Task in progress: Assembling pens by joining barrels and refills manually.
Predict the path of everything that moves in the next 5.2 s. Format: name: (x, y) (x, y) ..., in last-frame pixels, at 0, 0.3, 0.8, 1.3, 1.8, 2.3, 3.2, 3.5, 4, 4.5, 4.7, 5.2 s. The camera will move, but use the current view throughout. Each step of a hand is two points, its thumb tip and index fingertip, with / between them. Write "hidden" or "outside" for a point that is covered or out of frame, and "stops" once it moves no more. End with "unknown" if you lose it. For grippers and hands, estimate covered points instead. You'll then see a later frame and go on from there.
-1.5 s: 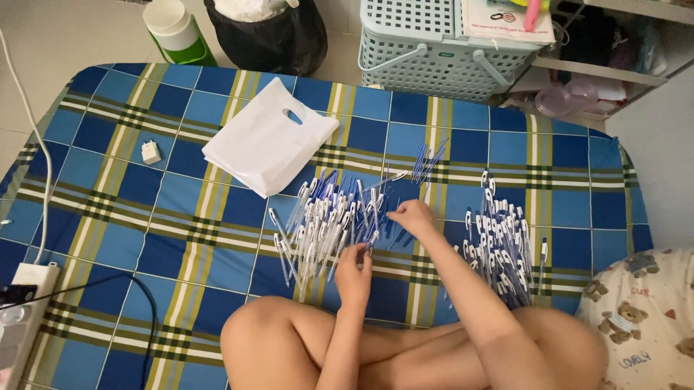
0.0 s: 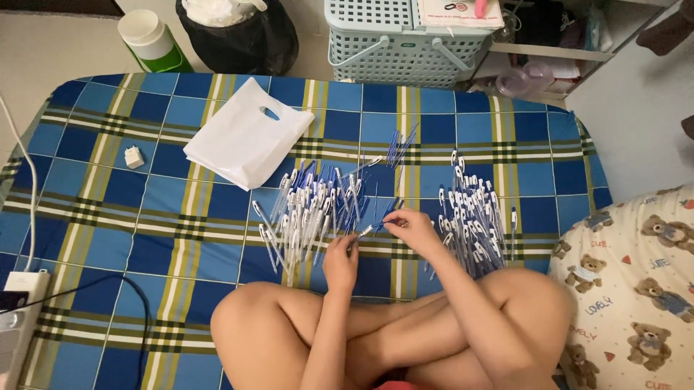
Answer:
clear pen barrel with white clip: (359, 237) (361, 236) (364, 237) (369, 238) (443, 206) hidden hidden hidden hidden hidden hidden hidden
clear pen barrel with white clip: hidden hidden hidden hidden hidden (349, 190) (361, 224) (362, 224) (360, 224) (354, 221) (357, 219) (362, 222)
thin blue pen refill: hidden hidden hidden hidden hidden hidden hidden hidden hidden (377, 225) (382, 219) (381, 199)
left hand: (354, 242)/(356, 236) (354, 242)/(357, 236) (358, 241)/(361, 237) (362, 243)/(365, 239) (360, 229)/(360, 227) (352, 202)/(347, 198) (363, 234)/(364, 232) (364, 233)/(365, 232) (367, 230)/(369, 227) (363, 226)/(366, 223) (357, 227)/(358, 221) (358, 230)/(361, 223)
right hand: (386, 225)/(384, 220) (388, 226)/(384, 219) (386, 221)/(386, 213) (380, 228)/(379, 216) (440, 195)/(434, 188) (396, 198)/(396, 196) (399, 176)/(399, 177) (394, 180)/(394, 182) (383, 201)/(387, 203) (375, 214)/(379, 219) (381, 203)/(386, 212) (388, 186)/(388, 190)

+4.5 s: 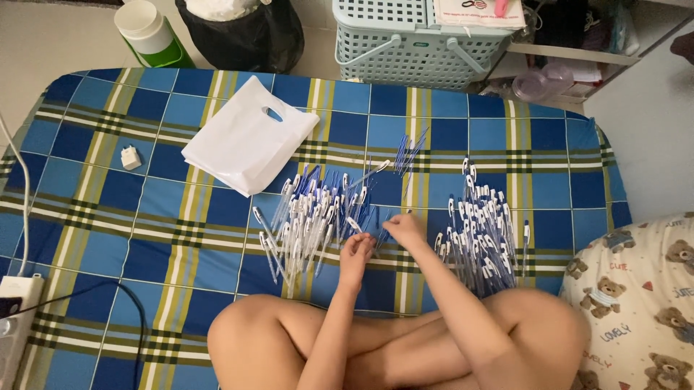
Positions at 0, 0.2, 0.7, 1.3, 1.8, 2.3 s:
clear pen barrel with white clip: (359, 232) (362, 230) (367, 234) (366, 232) (368, 235) (380, 246)
thin blue pen refill: (383, 235) (388, 230) (387, 209) (378, 213) hidden hidden
left hand: (368, 237)/(371, 234) (362, 239)/(363, 232) (362, 243)/(366, 235) (363, 241)/(365, 233) (369, 243)/(369, 233) (378, 251)/(383, 244)
right hand: (381, 223)/(385, 229) (388, 214)/(392, 224) (395, 197)/(395, 200) (378, 211)/(379, 211) (398, 217)/(405, 220) (421, 220)/(418, 215)

